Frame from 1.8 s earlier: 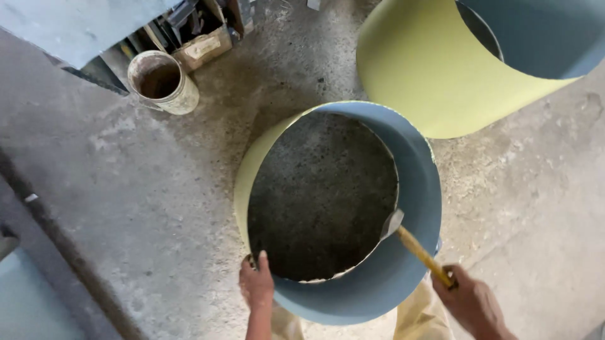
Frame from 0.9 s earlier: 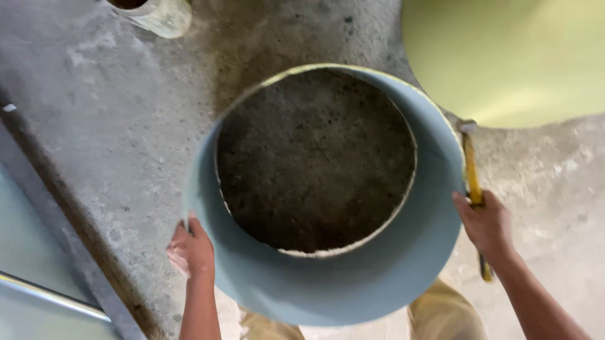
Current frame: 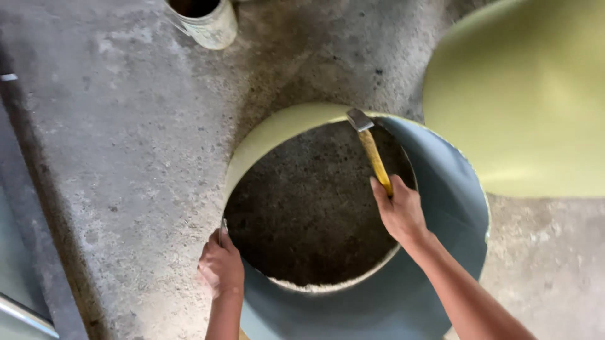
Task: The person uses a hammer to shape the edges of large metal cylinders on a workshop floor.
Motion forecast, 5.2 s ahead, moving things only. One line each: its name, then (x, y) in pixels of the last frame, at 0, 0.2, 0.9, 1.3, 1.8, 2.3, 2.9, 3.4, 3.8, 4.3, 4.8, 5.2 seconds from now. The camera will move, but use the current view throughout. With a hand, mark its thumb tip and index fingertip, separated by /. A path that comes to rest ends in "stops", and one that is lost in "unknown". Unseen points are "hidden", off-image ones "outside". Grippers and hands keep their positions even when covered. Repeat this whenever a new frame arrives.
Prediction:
hammer with yellow handle: (373, 156) (378, 161) (359, 153) (356, 160) (370, 169) (359, 172) (360, 160) (349, 166) (347, 167) (339, 158) (345, 171) (338, 154)
left hand: (223, 229)/(221, 230) (223, 226)/(220, 229) (226, 229)/(222, 230) (224, 226)/(221, 227) (232, 224)/(222, 226) (254, 170)/(250, 161) stops
right hand: (372, 181)/(387, 193) (371, 181)/(385, 195) (361, 181)/(376, 195) (359, 182)/(372, 193) (363, 194)/(376, 203) (351, 178)/(356, 192) (345, 173)/(353, 187) (342, 171)/(350, 182) (335, 175)/(345, 187) (333, 169)/(346, 183) (332, 179)/(345, 191) (331, 179)/(343, 190)

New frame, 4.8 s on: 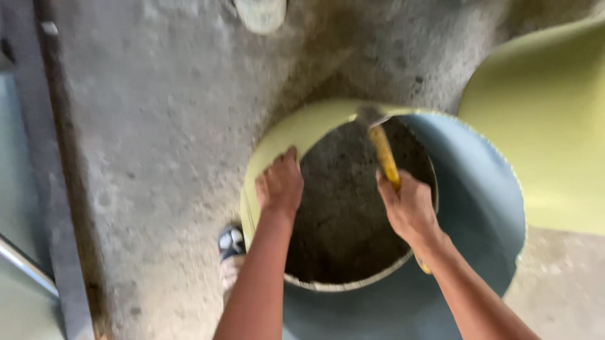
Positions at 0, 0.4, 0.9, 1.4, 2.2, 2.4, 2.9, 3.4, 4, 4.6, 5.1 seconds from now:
hammer with yellow handle: (389, 170) (384, 152) (366, 163) (370, 160) (354, 167) (367, 176) (356, 168) (362, 171) (354, 182) (366, 186) (342, 183)
left hand: (292, 159)/(290, 148) (293, 160)/(290, 149) (290, 161)/(289, 148) (291, 160)/(290, 147) (292, 158)/(292, 151) (291, 161)/(291, 150) (290, 162)/(290, 154) (289, 160)/(291, 154) (293, 162)/(293, 150) (275, 208)/(249, 199) (260, 235)/(251, 226)
right hand: (375, 177)/(386, 191) (375, 177)/(384, 190) (364, 176)/(372, 184) (362, 182)/(367, 184) (356, 183)/(362, 192) (355, 188)/(364, 197) (353, 195)/(357, 198) (353, 188)/(361, 197) (346, 196)/(354, 202) (356, 204)/(361, 209) (335, 193)/(342, 198)

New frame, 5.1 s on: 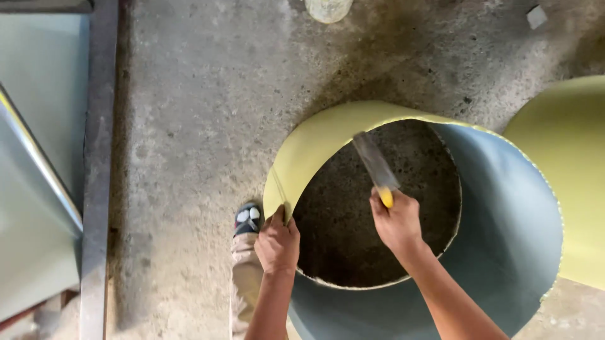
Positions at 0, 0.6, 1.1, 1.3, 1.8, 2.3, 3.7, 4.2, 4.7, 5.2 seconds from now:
hammer with yellow handle: (382, 185) (383, 190) (368, 187) (369, 196) (368, 184) (358, 196) (347, 201) (354, 217) (339, 217) (344, 230)
right hand: (373, 193)/(378, 200) (374, 201)/(377, 200) (367, 204)/(371, 203) (365, 204)/(367, 204) (365, 206)/(370, 214) (362, 207)/(365, 210) (355, 218)/(359, 214) (352, 227)/(355, 223) (346, 233)/(350, 234) (349, 238)/(351, 236)

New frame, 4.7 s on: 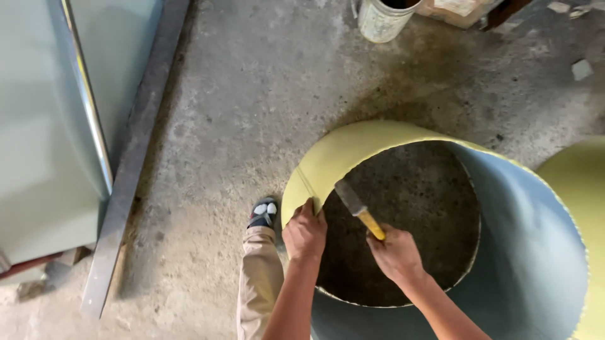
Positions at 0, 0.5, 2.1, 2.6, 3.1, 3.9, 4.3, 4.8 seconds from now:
hammer with yellow handle: (366, 218) (369, 231) outside outside (504, 179) (425, 227) (375, 210) (370, 218)
yellow metal cylinder with blue interior: (433, 251) (435, 248) (426, 267) (426, 267) (399, 253) (431, 287) (427, 281) (425, 277)
right hand: (370, 235)/(373, 237) (373, 240)/(375, 239) outside outside (516, 212)/(529, 216) (448, 255)/(470, 253) (398, 230)/(418, 224) (391, 243)/(412, 234)

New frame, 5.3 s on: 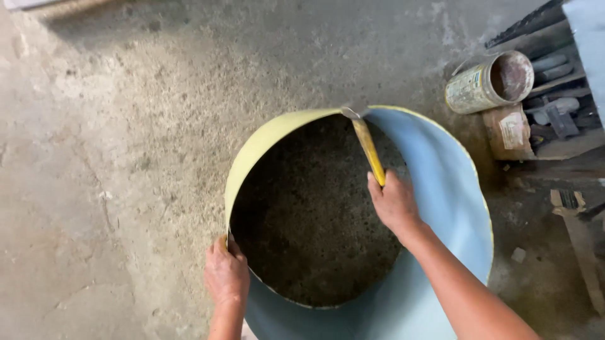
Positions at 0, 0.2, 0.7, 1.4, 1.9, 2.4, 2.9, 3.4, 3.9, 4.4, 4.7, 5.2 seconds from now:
hammer with yellow handle: (368, 148) (378, 146) (369, 158) (367, 155) (348, 153) (352, 153) (332, 159) (335, 159) (324, 164) (333, 170) (325, 164) (305, 180)
left hand: (232, 239)/(227, 236) (232, 239)/(226, 236) (233, 242)/(226, 235) (233, 244)/(227, 237) (235, 243)/(228, 236) (236, 246)/(228, 237) (236, 243)/(227, 236) (239, 247)/(229, 238) stops
right hand: (372, 177)/(384, 186) (373, 174)/(386, 185) (364, 179)/(377, 185) (358, 179)/(369, 191) (350, 178)/(361, 188) (348, 179)/(360, 189) (339, 183)/(352, 193) (336, 183)/(349, 189) (332, 189)/(345, 197) (319, 185)/(330, 191) (317, 182)/(332, 192) (308, 193)/(319, 199)

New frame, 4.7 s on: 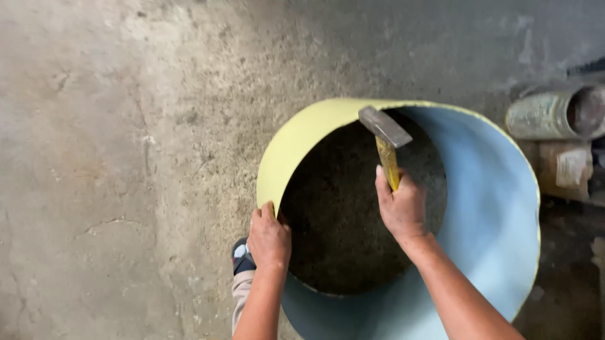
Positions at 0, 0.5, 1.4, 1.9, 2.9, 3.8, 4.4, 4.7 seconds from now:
hammer with yellow handle: (388, 155) (360, 167) (366, 174) (347, 177) (337, 185) (337, 204) (343, 211) (339, 214)
right hand: (377, 171)/(387, 184) (362, 180)/(371, 189) (357, 183)/(364, 190) (348, 194)/(360, 204) (342, 202)/(354, 209) (335, 217)/(345, 221) (336, 224)/(343, 222) (338, 228)/(347, 228)

